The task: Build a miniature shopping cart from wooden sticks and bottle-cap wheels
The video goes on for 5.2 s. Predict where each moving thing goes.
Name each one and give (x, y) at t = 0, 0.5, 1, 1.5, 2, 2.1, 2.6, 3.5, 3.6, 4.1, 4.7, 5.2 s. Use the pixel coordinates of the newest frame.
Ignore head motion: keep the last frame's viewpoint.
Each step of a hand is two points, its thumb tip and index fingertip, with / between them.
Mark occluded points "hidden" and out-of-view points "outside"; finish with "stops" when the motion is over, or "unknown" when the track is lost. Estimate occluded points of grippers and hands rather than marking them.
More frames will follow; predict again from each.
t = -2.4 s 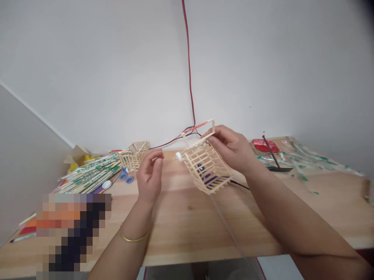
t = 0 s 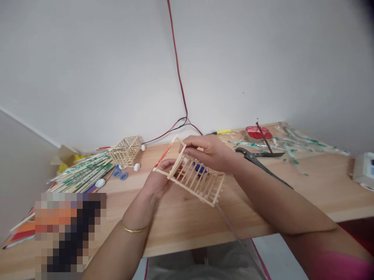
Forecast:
wooden stick shopping cart with white wheels: (196, 178) (195, 178) (195, 179) (195, 182) (180, 174) (179, 173) (179, 172) (185, 168) (185, 168) (185, 168) (181, 165) (170, 158)
left hand: (183, 163)/(181, 164) (169, 152)/(178, 152) (171, 195)/(167, 140) (188, 201)/(178, 144) (172, 192)/(165, 140) (170, 191)/(165, 140) (167, 184)/(169, 143) (186, 183)/(172, 143) (187, 184)/(172, 143) (187, 183)/(173, 143) (181, 179)/(167, 141) (169, 168)/(154, 139)
right hand: (186, 151)/(182, 154) (186, 150)/(182, 153) (184, 154)/(180, 157) (182, 158)/(178, 163) (193, 160)/(187, 159) (191, 162)/(186, 162) (188, 151)/(191, 155) (189, 156)/(194, 158) (190, 156)/(194, 158) (192, 156)/(194, 158) (197, 149)/(194, 148) (212, 173)/(206, 166)

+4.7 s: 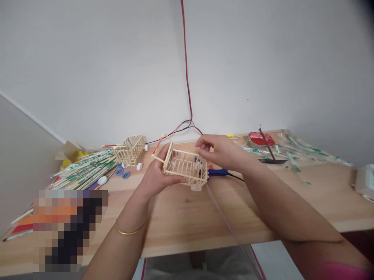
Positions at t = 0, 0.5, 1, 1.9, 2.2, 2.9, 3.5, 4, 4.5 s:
wooden stick shopping cart with white wheels: (185, 166) (174, 159) (178, 161) (184, 168) (185, 169) (187, 171) (186, 170) (184, 166) (172, 154)
blue hot glue gun: (213, 171) (205, 172) (228, 148) (211, 160) (212, 162) (212, 163) (212, 163) (221, 152) (215, 169)
left hand: (185, 179)/(172, 142) (173, 168)/(159, 139) (178, 172)/(164, 141) (186, 176)/(176, 148) (188, 177)/(178, 149) (188, 179)/(180, 151) (189, 178)/(180, 150) (185, 174)/(173, 145) (174, 165)/(155, 137)
right hand: (201, 152)/(198, 150) (214, 176)/(208, 169) (217, 159)/(217, 160) (207, 168)/(218, 173) (207, 171)/(220, 174) (207, 171)/(219, 175) (207, 171)/(217, 174) (215, 162)/(222, 159) (221, 176)/(221, 170)

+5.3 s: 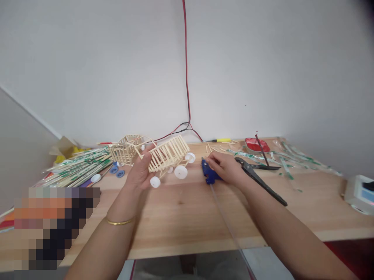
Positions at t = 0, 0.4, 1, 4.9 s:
left hand: (151, 153)/(158, 145) (150, 151)/(161, 147) (162, 153)/(164, 149) (164, 179)/(161, 165)
right hand: (208, 160)/(211, 165) (198, 167)/(204, 163) (198, 169)/(199, 167) (184, 159)/(181, 150)

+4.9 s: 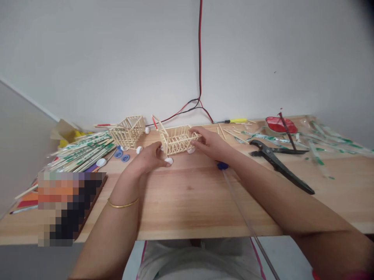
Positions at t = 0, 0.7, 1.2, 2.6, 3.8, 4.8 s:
left hand: (171, 164)/(167, 149) (172, 164)/(168, 147) (172, 164)/(168, 145) (171, 164)/(167, 137) (171, 164)/(166, 137) (171, 166)/(165, 144)

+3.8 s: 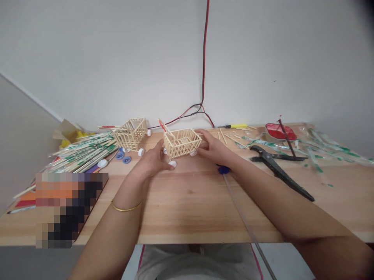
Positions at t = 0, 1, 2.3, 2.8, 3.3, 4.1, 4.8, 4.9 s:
left hand: (173, 167)/(168, 140) (173, 169)/(167, 147) (172, 170)/(169, 148) (173, 169)/(171, 150) (169, 169)/(165, 144) (169, 173)/(172, 164) (169, 157)/(161, 138) (172, 164)/(156, 130)
right hand: (198, 150)/(193, 132) (196, 152)/(192, 133) (194, 152)/(191, 133) (196, 150)/(191, 132) (197, 148)/(194, 130) (199, 143)/(195, 131) (196, 158)/(191, 132) (194, 158)/(190, 132)

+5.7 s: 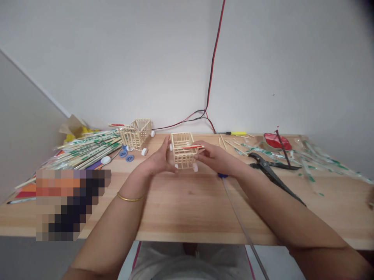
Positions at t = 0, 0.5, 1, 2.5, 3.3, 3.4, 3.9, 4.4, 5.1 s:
wooden stick shopping cart with white wheels: (183, 151) (185, 150) (187, 151) (181, 140) (191, 145) stops
left hand: (179, 172)/(171, 133) (177, 165)/(173, 134) (182, 164)/(179, 133) (176, 140)/(176, 139) (187, 155)/(182, 145) (189, 156)/(183, 146) (188, 154)/(180, 152) (187, 154)/(179, 152) (188, 153)/(180, 148)
right hand: (196, 157)/(188, 148) (199, 150)/(193, 148) (201, 149)/(194, 147) (194, 159)/(189, 156) (201, 146)/(196, 146) (201, 145)/(197, 144) (201, 146)/(196, 140) (203, 146)/(195, 135) (202, 149)/(193, 139)

